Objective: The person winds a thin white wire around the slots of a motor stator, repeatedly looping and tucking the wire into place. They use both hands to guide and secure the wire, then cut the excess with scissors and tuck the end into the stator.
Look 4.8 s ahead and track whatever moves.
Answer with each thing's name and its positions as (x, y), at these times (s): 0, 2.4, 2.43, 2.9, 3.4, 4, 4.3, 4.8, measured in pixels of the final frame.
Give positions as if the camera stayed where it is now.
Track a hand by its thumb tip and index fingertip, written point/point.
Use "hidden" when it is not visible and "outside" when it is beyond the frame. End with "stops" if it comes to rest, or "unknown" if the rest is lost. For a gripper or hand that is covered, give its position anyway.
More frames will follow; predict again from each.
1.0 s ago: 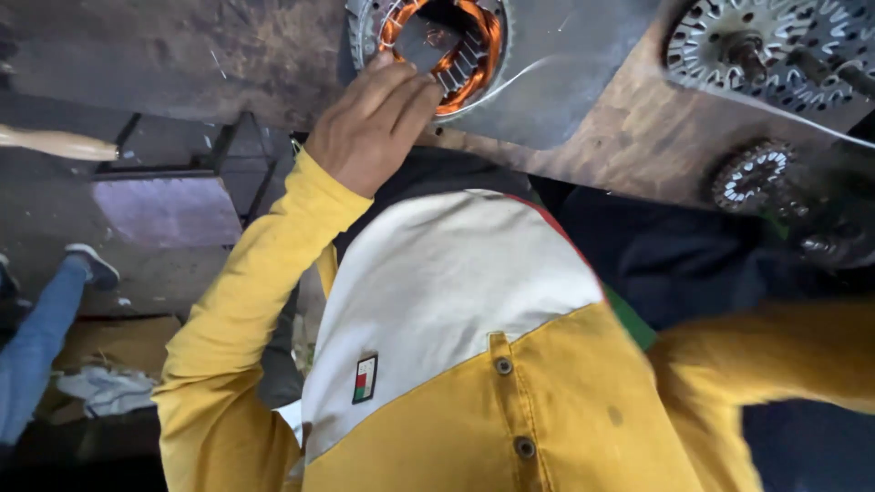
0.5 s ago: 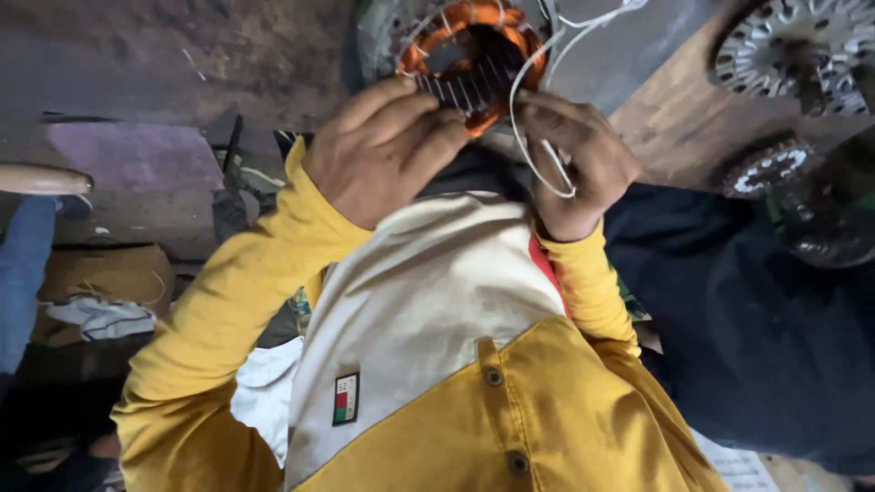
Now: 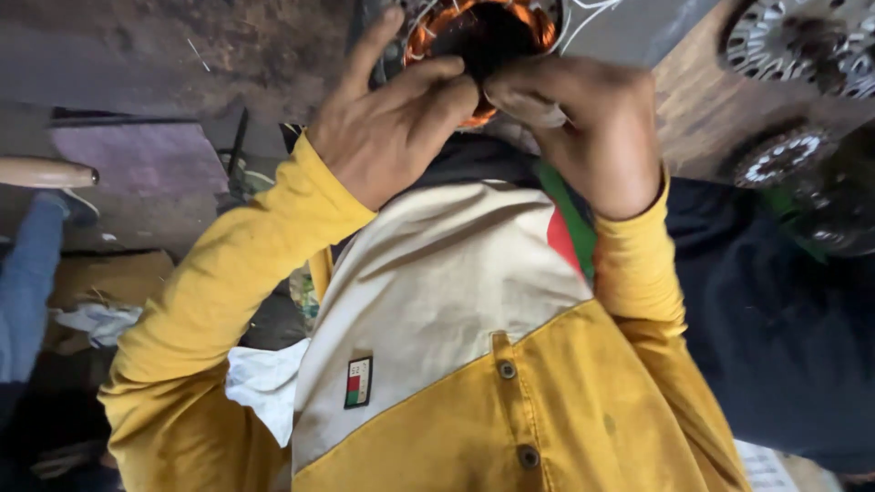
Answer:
thin white wire: (561, 82) (468, 106) (472, 107) (474, 163) (504, 49) (437, 97) (485, 128) (469, 161)
motor stator with copper windings: (479, 41) (445, 33) (445, 35) (455, 39) (457, 38) (453, 53) (447, 48) (438, 40)
left hand: (441, 122)/(455, 100) (430, 64)/(439, 30) (428, 64)/(437, 32) (418, 78)/(431, 75) (413, 69)/(411, 72) (407, 87)/(411, 84) (411, 93)/(419, 87) (412, 101)/(430, 88)
right hand: (513, 102)/(506, 86) (494, 229)/(491, 217) (500, 246)/(496, 231) (539, 120)/(549, 106) unknown

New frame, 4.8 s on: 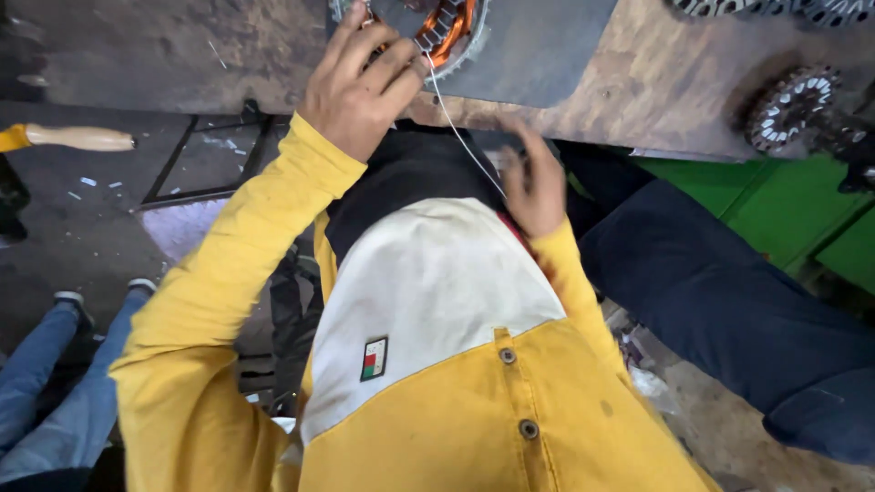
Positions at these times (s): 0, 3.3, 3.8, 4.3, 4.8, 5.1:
thin white wire: (458, 133) (601, 107) (524, 89) (506, 90) (449, 45) (455, 61)
motor stator with copper windings: (410, 25) (413, 33) (427, 33) (430, 39) (408, 49) (416, 50)
left hand: (398, 83)/(411, 68) (414, 84)/(407, 66) (420, 116)/(415, 99) (423, 115)/(413, 105) (417, 95)/(401, 83) (415, 88)/(411, 62)
right hand: (505, 172)/(496, 137) (715, 47)/(742, 44) (515, 72)/(523, 63) (485, 101)/(493, 86) (475, 58)/(463, 24) (460, 107)/(452, 79)

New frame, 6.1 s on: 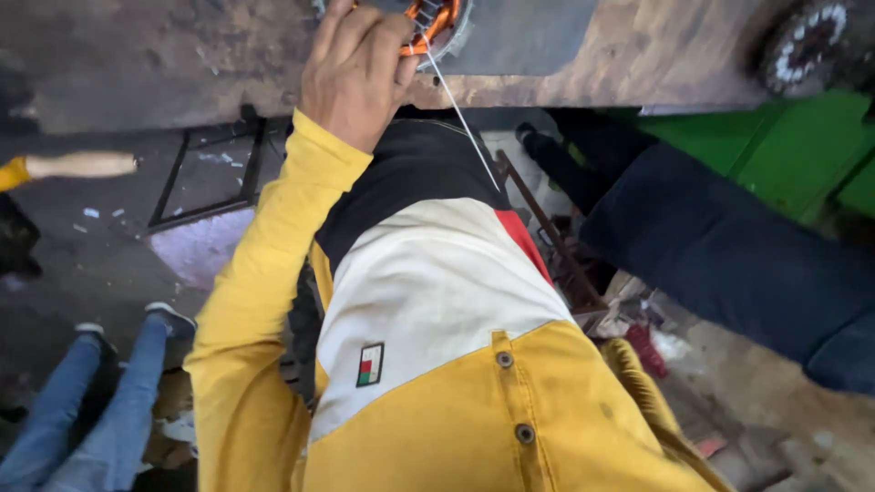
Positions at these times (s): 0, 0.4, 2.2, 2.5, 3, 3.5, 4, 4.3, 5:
thin white wire: (462, 120) (434, 91) hidden hidden (455, 3) (583, 45) (475, 22) (671, 27) (621, 29)
motor stator with copper windings: (403, 16) (413, 29) hidden hidden outside (430, 11) (432, 37) (446, 42) (473, 19)
right hand: (559, 292)/(564, 291) (469, 119)/(450, 114) unknown

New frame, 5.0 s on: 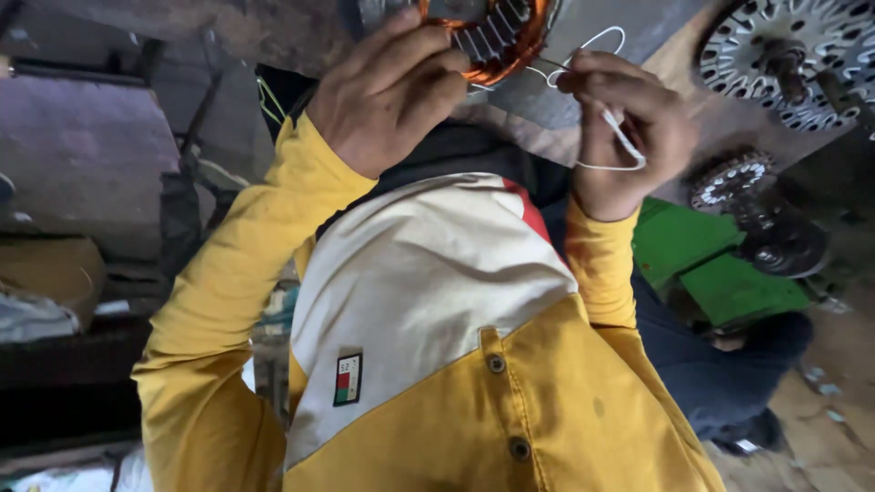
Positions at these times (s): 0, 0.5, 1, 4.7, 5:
thin white wire: (602, 116) (548, 138) (496, 68) (467, 107) (455, 109)
left hand: (437, 91)/(453, 82) (449, 131)/(465, 102) (430, 88)/(445, 68) unknown
right hand: (590, 90)/(603, 87) (526, 110)/(538, 113) (494, 53)/(487, 27) (574, 74)/(541, 102) (592, 77)/(543, 108)

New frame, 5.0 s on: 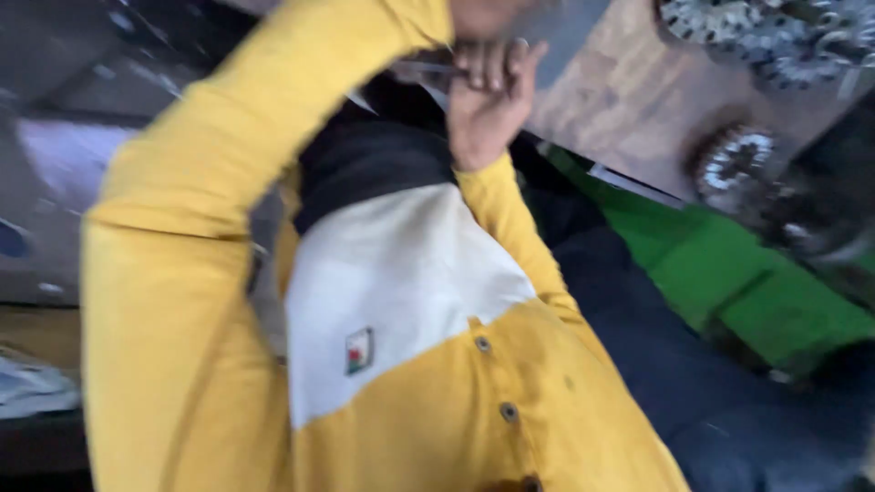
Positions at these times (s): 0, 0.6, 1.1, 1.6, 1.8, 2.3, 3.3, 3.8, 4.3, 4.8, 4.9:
thin white wire: (440, 68) (447, 56) (436, 59) (439, 17) (440, 29) (457, 32) hidden hidden (583, 0) (532, 29) (517, 33)
motor stator with copper windings: hidden (433, 2) outside (417, 20) (416, 25) (419, 13) outside (418, 12) outside outside outside
right hand: (564, 21)/(522, 57) (563, 69)/(520, 94) (520, 97)/(473, 122) (417, 50)/(438, 2) (432, 71)/(438, 19) (458, 44)/(451, 25) unknown

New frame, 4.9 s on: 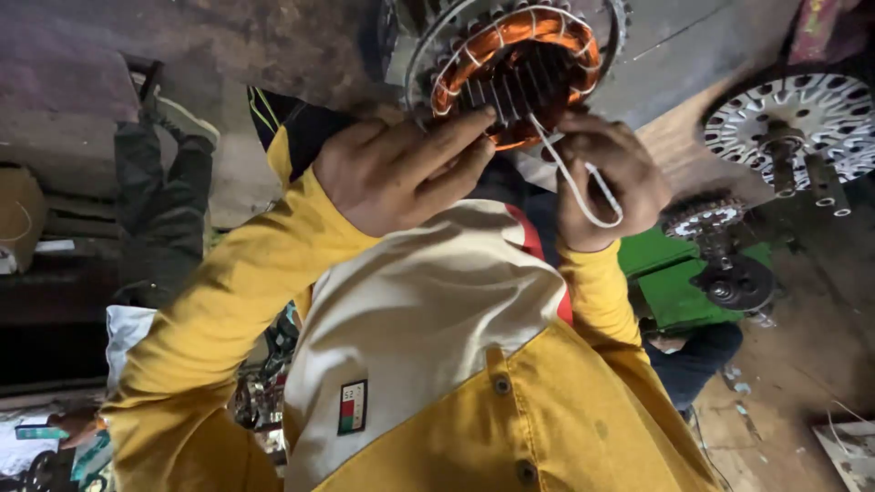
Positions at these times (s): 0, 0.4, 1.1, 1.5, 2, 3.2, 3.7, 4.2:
thin white wire: (571, 178) (552, 148) (511, 129) (517, 132) (465, 104) (522, 174) (542, 173) (524, 97)
motor stator with copper windings: (515, 71) (508, 77) (476, 90) (476, 85) (476, 65) hidden hidden (526, 90)
left hand: (449, 156)/(466, 142) (460, 160)/(461, 158) (454, 122)/(455, 119) (459, 112)/(470, 105) (442, 106)/(474, 103) unknown
right hand: (569, 141)/(586, 140) (540, 133)/(541, 120) (516, 145)/(527, 141) (470, 160)/(512, 146) (483, 283)/(477, 282) (711, 131)/(645, 144) (779, 127)/(707, 108) (500, 106)/(520, 79)

